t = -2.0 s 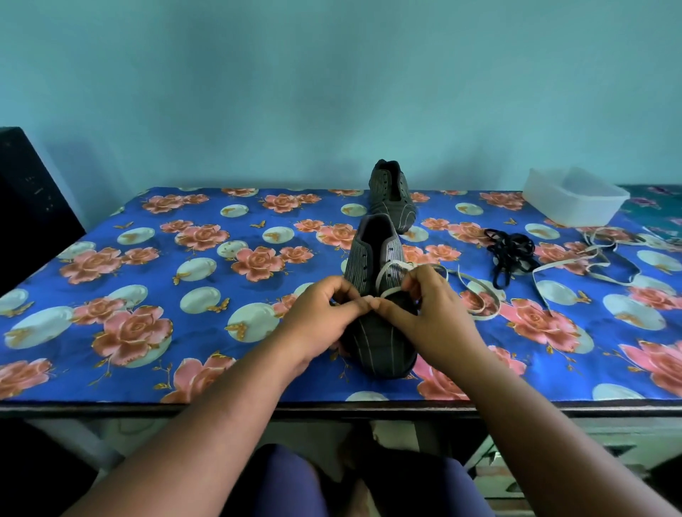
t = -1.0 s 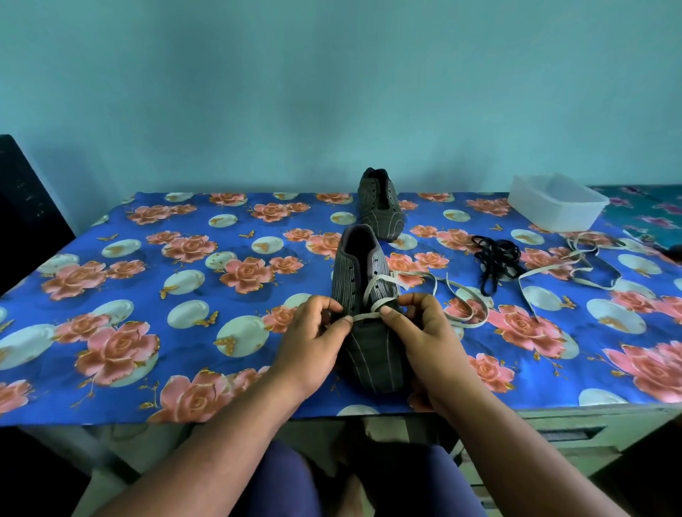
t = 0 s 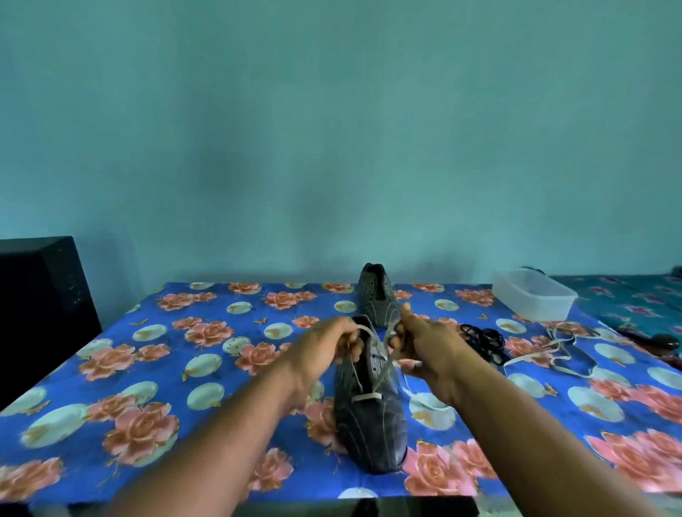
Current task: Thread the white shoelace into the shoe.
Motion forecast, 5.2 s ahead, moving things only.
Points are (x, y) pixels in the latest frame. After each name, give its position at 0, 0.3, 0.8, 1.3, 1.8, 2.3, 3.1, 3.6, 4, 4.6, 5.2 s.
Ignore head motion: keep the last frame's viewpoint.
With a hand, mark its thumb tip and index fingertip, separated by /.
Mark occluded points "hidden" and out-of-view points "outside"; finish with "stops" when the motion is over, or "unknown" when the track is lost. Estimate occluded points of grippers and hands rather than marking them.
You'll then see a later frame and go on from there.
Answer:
white shoelace: (378, 368) (373, 307) (390, 229) (394, 193) (359, 297) (357, 394) (338, 343) stops
black striped shoe: (369, 397) (369, 397) (369, 397) (369, 397) (369, 397) (369, 397) (339, 339) stops
left hand: (354, 322)/(356, 347) (349, 207)/(362, 221) (361, 13)/(374, 35) outside (347, 87)/(355, 104) (344, 371)/(326, 379) (328, 329)/(321, 327) (323, 340)/(320, 344) (324, 339)/(330, 336) (336, 342)/(338, 343) (333, 339)/(333, 343)
right hand: (400, 304)/(396, 331) (412, 192)/(400, 215) outside/(394, 17) outside (434, 72)/(420, 90) (370, 368)/(385, 369) (340, 321)/(363, 339) (346, 336)/(349, 334) (349, 334)/(344, 333) (345, 339)/(344, 343) (340, 343)/(340, 344)

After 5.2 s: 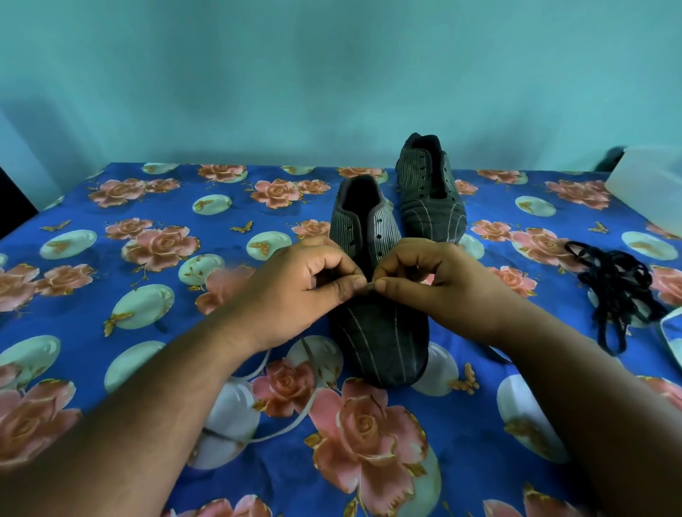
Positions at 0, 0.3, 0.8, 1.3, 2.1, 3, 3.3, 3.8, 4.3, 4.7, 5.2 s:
left hand: (364, 282)/(364, 286) (355, 285)/(347, 291) (333, 277)/(324, 289) (374, 283)/(370, 288) (346, 286)/(345, 291) (352, 280)/(344, 296) (334, 274)/(322, 292) (341, 283)/(322, 303) (337, 257)/(316, 282) (359, 266)/(338, 238) (350, 295)/(344, 276)
right hand: (377, 286)/(377, 287) (396, 283)/(391, 277) (413, 271)/(415, 277) (395, 275)/(392, 271) (410, 268)/(412, 268) (409, 276)/(408, 280) (419, 259)/(433, 283) (421, 287)/(434, 306) (456, 248)/(484, 266) (450, 255)/(451, 261) (380, 270)/(378, 268)

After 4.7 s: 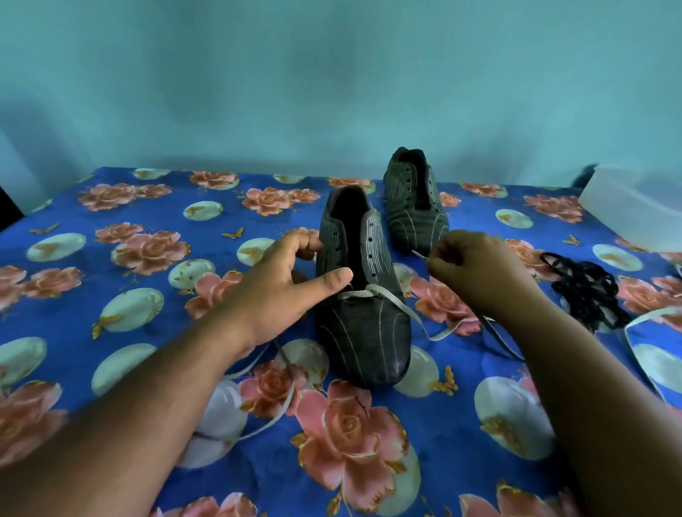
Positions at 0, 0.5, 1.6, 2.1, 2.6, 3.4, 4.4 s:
white shoelace: (362, 293) (352, 294) (344, 292) (348, 288) (335, 284) (333, 283) (324, 289)
left hand: (346, 272)/(327, 245) (337, 299)/(333, 282) (329, 287)/(332, 273) (314, 275)/(318, 276) (250, 240)/(254, 243) (259, 239)/(250, 248) (245, 244)/(237, 260)
right hand: (433, 263)/(434, 269) (366, 276)/(364, 274) (352, 281)/(351, 284) (364, 265)/(364, 251) (376, 276)/(380, 255) (378, 274)/(383, 256) (370, 273)/(386, 246)

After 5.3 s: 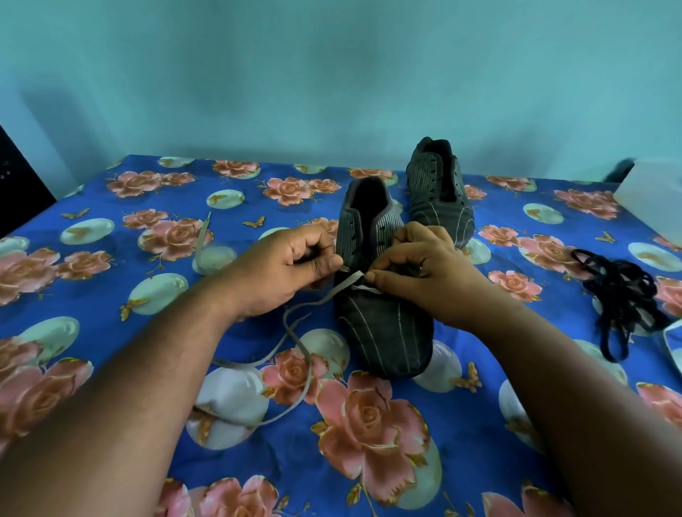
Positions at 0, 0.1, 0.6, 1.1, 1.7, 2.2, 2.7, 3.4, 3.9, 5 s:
white shoelace: (343, 284) (346, 284) (344, 283) (356, 278) (371, 268) (428, 239) (395, 256) (389, 256) (390, 259) (396, 231)
left hand: (340, 263)/(329, 270) (345, 255)/(331, 277) (344, 255)/(333, 270) (356, 286)/(321, 298) (356, 241)/(376, 243) (379, 276)/(374, 281) (378, 266)/(383, 266) (368, 260)/(368, 266) (374, 258)/(365, 267) (349, 222)/(348, 203)
right hand: (365, 278)/(370, 277) (366, 276)/(369, 277) (365, 274)/(368, 276) (403, 240)/(390, 232) (377, 250)/(377, 247) (509, 186)/(507, 198) (492, 204)/(489, 176) (431, 239)/(420, 250) (411, 258)/(414, 276) (451, 214)/(447, 246)

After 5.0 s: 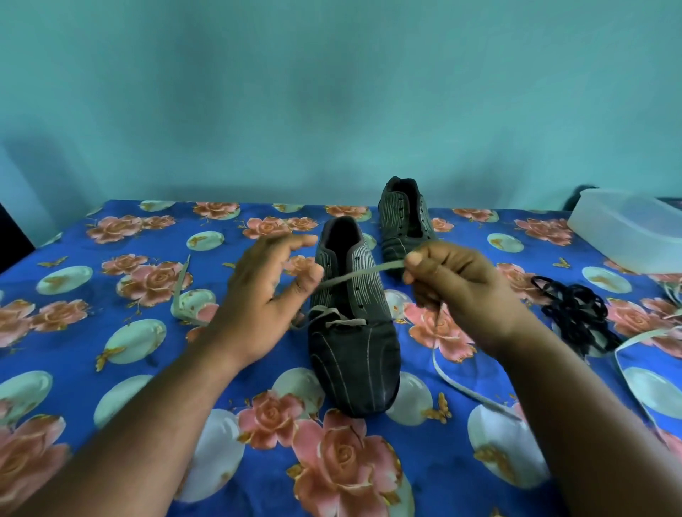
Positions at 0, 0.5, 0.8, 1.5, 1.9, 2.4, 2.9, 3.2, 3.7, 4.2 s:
white shoelace: (362, 273) (349, 248) (353, 278) (355, 295) (347, 307) (359, 311) (361, 317) stops
left hand: (318, 267)/(318, 247) (287, 247)/(279, 257) (327, 266)/(321, 239) (360, 291)/(360, 284) (344, 297)/(338, 302) (360, 302)/(354, 302) (358, 299)/(355, 304) (355, 306)/(351, 310) (354, 300)/(349, 304) (354, 300)/(350, 294)
right hand: (409, 256)/(409, 285) (425, 247)/(418, 274) (393, 271)/(389, 294) (365, 290)/(365, 299) (345, 308)/(362, 277) (361, 299)/(375, 283) (370, 308)/(370, 295) (379, 307)/(373, 295) (383, 309)/(378, 299) (376, 296)/(376, 297)

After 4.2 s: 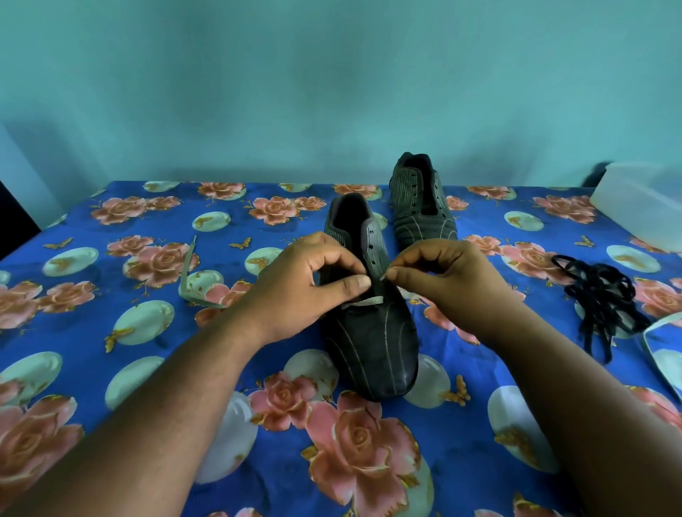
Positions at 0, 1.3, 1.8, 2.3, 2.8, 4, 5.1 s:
white shoelace: (370, 297) (380, 293) (375, 293) (381, 295) (386, 299) (384, 296) (381, 297)
left hand: (368, 280)/(363, 273) (374, 329)/(341, 234) (376, 330)/(341, 235) (377, 330)/(340, 234) (376, 308)/(373, 302) (375, 295)/(376, 291) (369, 306)/(362, 302)
right hand: (391, 276)/(390, 277) (474, 228)/(476, 236) (410, 276)/(412, 273) (443, 249)/(444, 237) (406, 280)/(407, 275) (398, 276)/(399, 275) (408, 274)/(409, 279)

